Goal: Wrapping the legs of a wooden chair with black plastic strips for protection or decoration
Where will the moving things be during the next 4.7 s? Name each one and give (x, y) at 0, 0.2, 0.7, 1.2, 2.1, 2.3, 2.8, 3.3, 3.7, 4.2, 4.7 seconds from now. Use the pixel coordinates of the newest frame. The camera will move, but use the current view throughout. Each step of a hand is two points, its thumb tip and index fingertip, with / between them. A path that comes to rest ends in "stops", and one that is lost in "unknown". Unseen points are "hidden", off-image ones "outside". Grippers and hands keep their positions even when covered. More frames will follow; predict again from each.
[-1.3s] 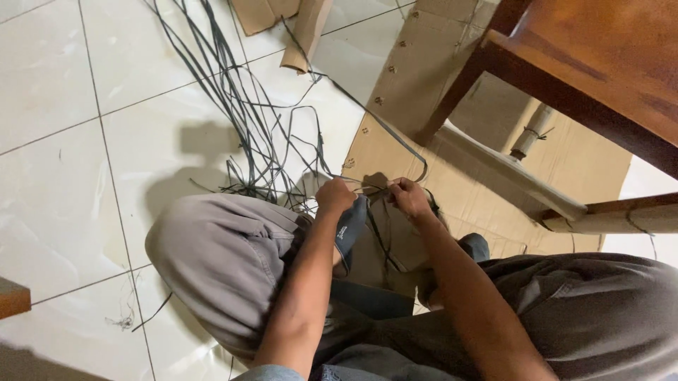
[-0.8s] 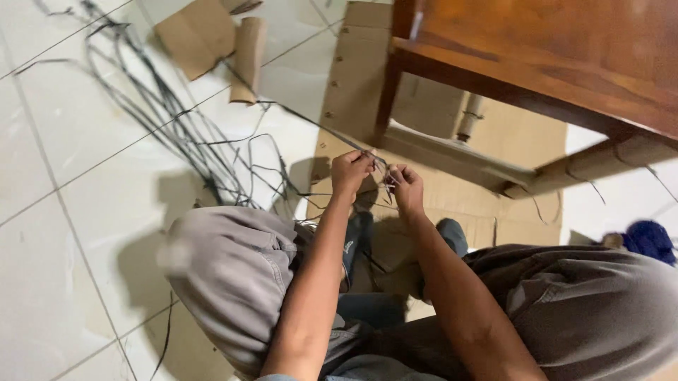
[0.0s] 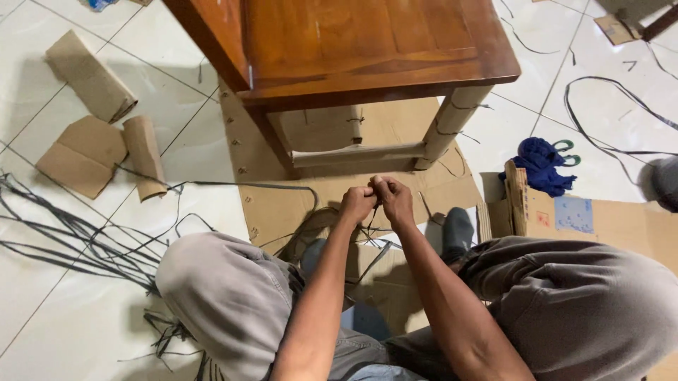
short black plastic strip: (376, 201) (398, 195) (411, 200) (383, 192) (390, 183) (399, 180) (402, 174) (405, 191) (408, 175) (404, 163) (405, 158)
left hand: (377, 200)/(378, 199) (397, 200)/(396, 200) (402, 192)/(401, 195) (389, 195)/(390, 194) (383, 175)/(382, 172) (387, 168)/(385, 166) (396, 169)/(396, 167) (400, 160)/(407, 145) (395, 165)/(399, 151) (394, 166)/(396, 156) (401, 151)/(398, 155)
right hand: (376, 179)/(373, 182) (411, 172)/(403, 172) (430, 177)/(418, 181) (423, 182)/(434, 180) (397, 186)/(397, 190) (412, 186)/(411, 190) (410, 176)/(407, 179) (413, 194)/(414, 200) (414, 178)/(413, 178) (408, 155)/(412, 162) (407, 155)/(411, 160)

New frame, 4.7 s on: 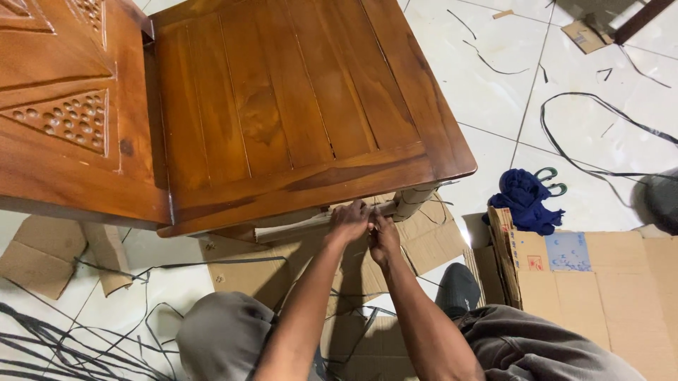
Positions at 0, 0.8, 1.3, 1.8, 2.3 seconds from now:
right hand: (373, 213)/(379, 217) (374, 217)/(381, 219) (372, 209)/(372, 213) (373, 221)/(372, 226) (371, 193)/(370, 197)

